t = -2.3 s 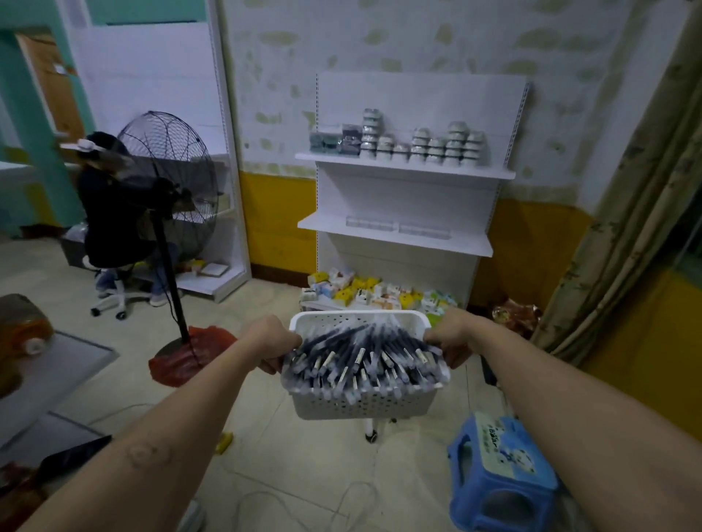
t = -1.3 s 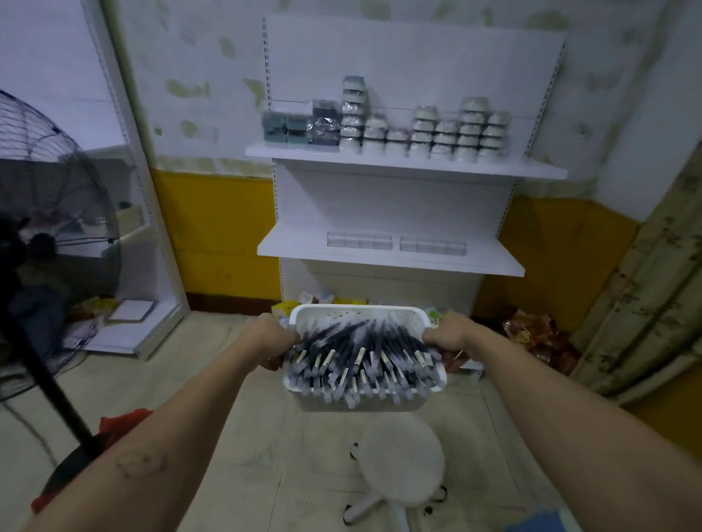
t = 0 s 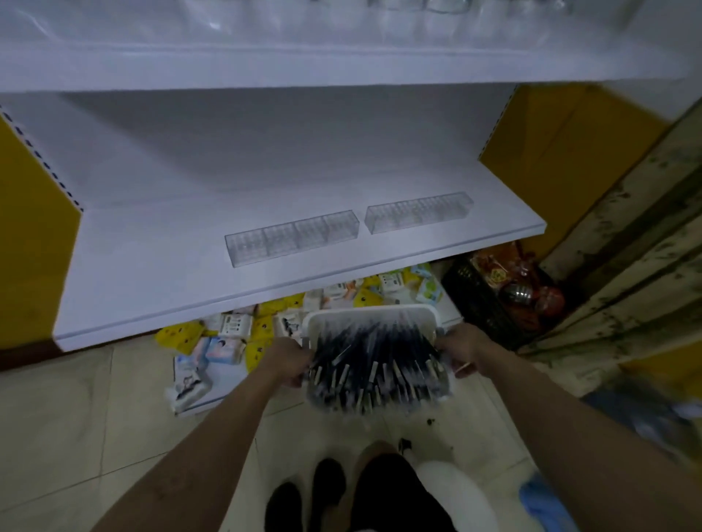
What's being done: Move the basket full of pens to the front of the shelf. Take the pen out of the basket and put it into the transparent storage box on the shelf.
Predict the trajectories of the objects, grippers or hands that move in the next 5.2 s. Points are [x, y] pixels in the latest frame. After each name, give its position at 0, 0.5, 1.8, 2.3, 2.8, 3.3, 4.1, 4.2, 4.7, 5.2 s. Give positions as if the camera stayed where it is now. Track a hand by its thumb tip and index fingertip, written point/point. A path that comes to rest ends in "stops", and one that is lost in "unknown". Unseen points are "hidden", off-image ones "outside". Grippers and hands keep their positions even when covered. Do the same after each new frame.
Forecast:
white basket of pens: [375, 359] [394, 342] [390, 389] [378, 402] [359, 391] [357, 390] [357, 390] [357, 390] [357, 390] hidden
black pen with clear cap: hidden hidden hidden hidden hidden hidden hidden [349, 375] [351, 358] [314, 297]
black pen with clear cap: hidden hidden hidden hidden hidden hidden hidden [365, 371] [372, 364] [342, 308]
left hand: [310, 356]/[299, 370] [354, 345]/[354, 356] [363, 403]/[368, 410] [353, 408]/[351, 411] [339, 397]/[341, 396] [356, 391]/[349, 384] [353, 383]/[352, 379] [353, 384]/[354, 382] [355, 364]/[355, 364] [318, 300]/[318, 294]
right hand: [438, 347]/[445, 359] [424, 304]/[440, 319] [422, 374]/[423, 381] [403, 378]/[405, 386] [384, 380]/[384, 384] [364, 385]/[362, 382] [367, 378]/[365, 382] [368, 375]/[365, 376] [369, 362]/[367, 362] [337, 305]/[340, 301]

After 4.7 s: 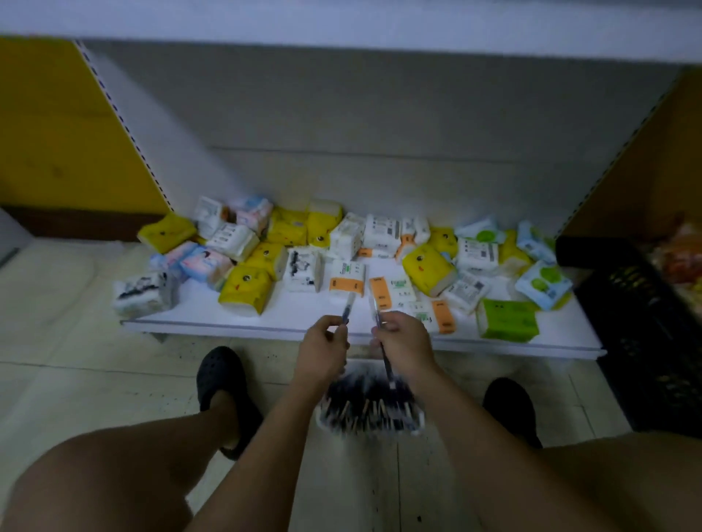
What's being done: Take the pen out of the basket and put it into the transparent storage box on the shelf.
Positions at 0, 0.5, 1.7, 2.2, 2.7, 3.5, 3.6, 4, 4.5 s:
black pen with clear cap: [346, 314] [190, 3] outside outside outside outside stops
black pen with clear cap: [383, 342] [264, 59] outside outside stops
left hand: [343, 322]/[346, 325] outside outside outside outside outside outside outside [329, 278]/[334, 256]
right hand: [377, 332]/[371, 329] [223, 1]/outside outside outside outside outside outside outside [342, 281]/[347, 257]

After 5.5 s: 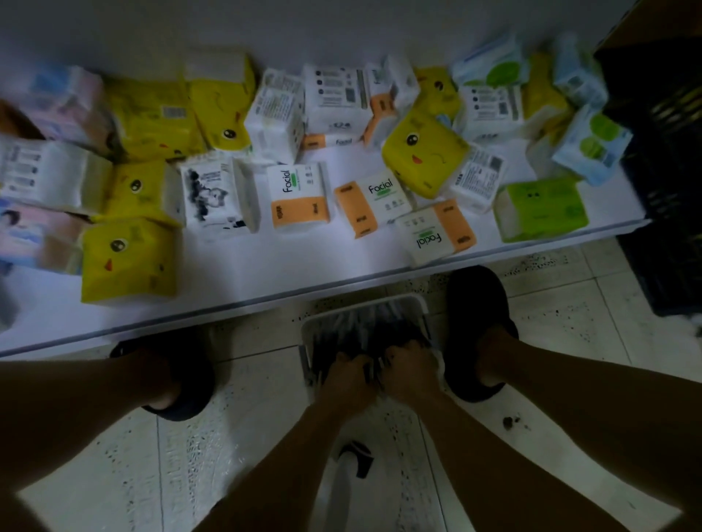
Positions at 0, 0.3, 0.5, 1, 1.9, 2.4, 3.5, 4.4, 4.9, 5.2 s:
black pen with clear cap and label: hidden hidden hidden hidden [327, 335] [259, 286] hidden hidden hidden hidden
black pen with clear cap: hidden hidden hidden hidden [372, 336] [313, 347] hidden hidden hidden hidden
left hand: [375, 378]/[369, 386] [360, 377]/[364, 373] [363, 372]/[358, 365] [328, 361]/[327, 353] [324, 353]/[336, 356] [230, 329]/[257, 327] unknown
right hand: [380, 374]/[389, 385] [381, 363]/[382, 350] [373, 362]/[368, 344] [366, 361]/[364, 337] [367, 361]/[378, 339] [262, 342]/[235, 277] unknown

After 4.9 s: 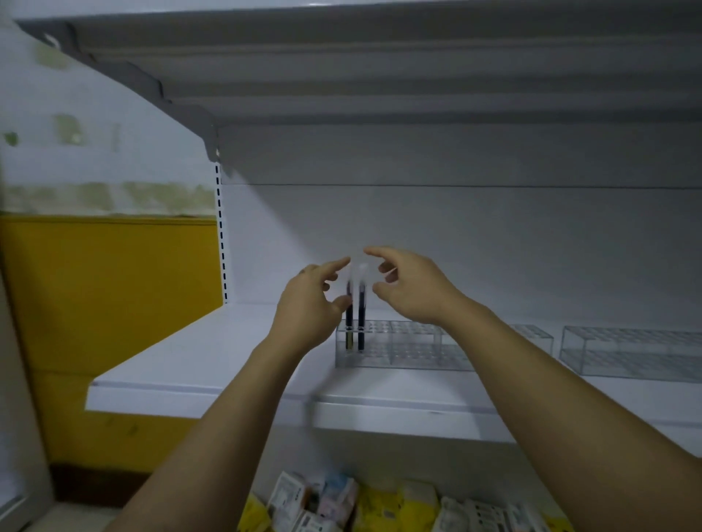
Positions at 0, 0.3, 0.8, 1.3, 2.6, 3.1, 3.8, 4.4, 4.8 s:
left hand: [351, 293]/[347, 255] [389, 347]/[386, 308] outside outside outside outside outside outside outside
right hand: [373, 282]/[365, 244] [420, 343]/[416, 296] outside outside outside outside outside outside outside

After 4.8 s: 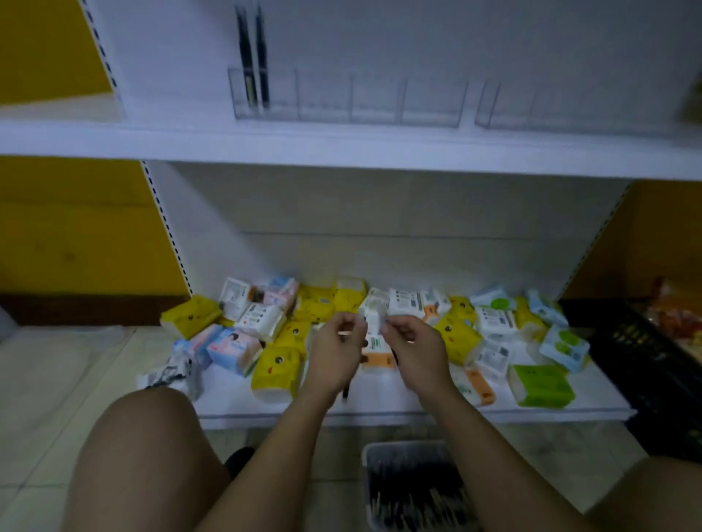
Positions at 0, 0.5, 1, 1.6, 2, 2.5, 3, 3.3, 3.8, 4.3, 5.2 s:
black pen with clear cap: [352, 356] [311, 193] [221, 14] [240, 25] [251, 51] [250, 53] [248, 48] [252, 65] [248, 49] [248, 49] hidden
black pen with clear cap and label: [391, 346] [337, 191] outside [256, 29] [259, 44] [259, 44] [259, 44] [259, 44] [259, 44] [259, 44] hidden
left hand: [362, 315]/[364, 326] [305, 123]/[302, 93] outside outside outside outside outside outside [298, 72]/[290, 32] [438, 319]/[428, 285] [411, 495]/[403, 492]
right hand: [382, 325]/[380, 322] [324, 157]/[322, 95] outside outside [263, 30]/outside [272, 33]/outside [290, 26]/outside [293, 46]/outside [339, 81]/[346, 11] [462, 317]/[473, 274] [448, 502]/[456, 512]

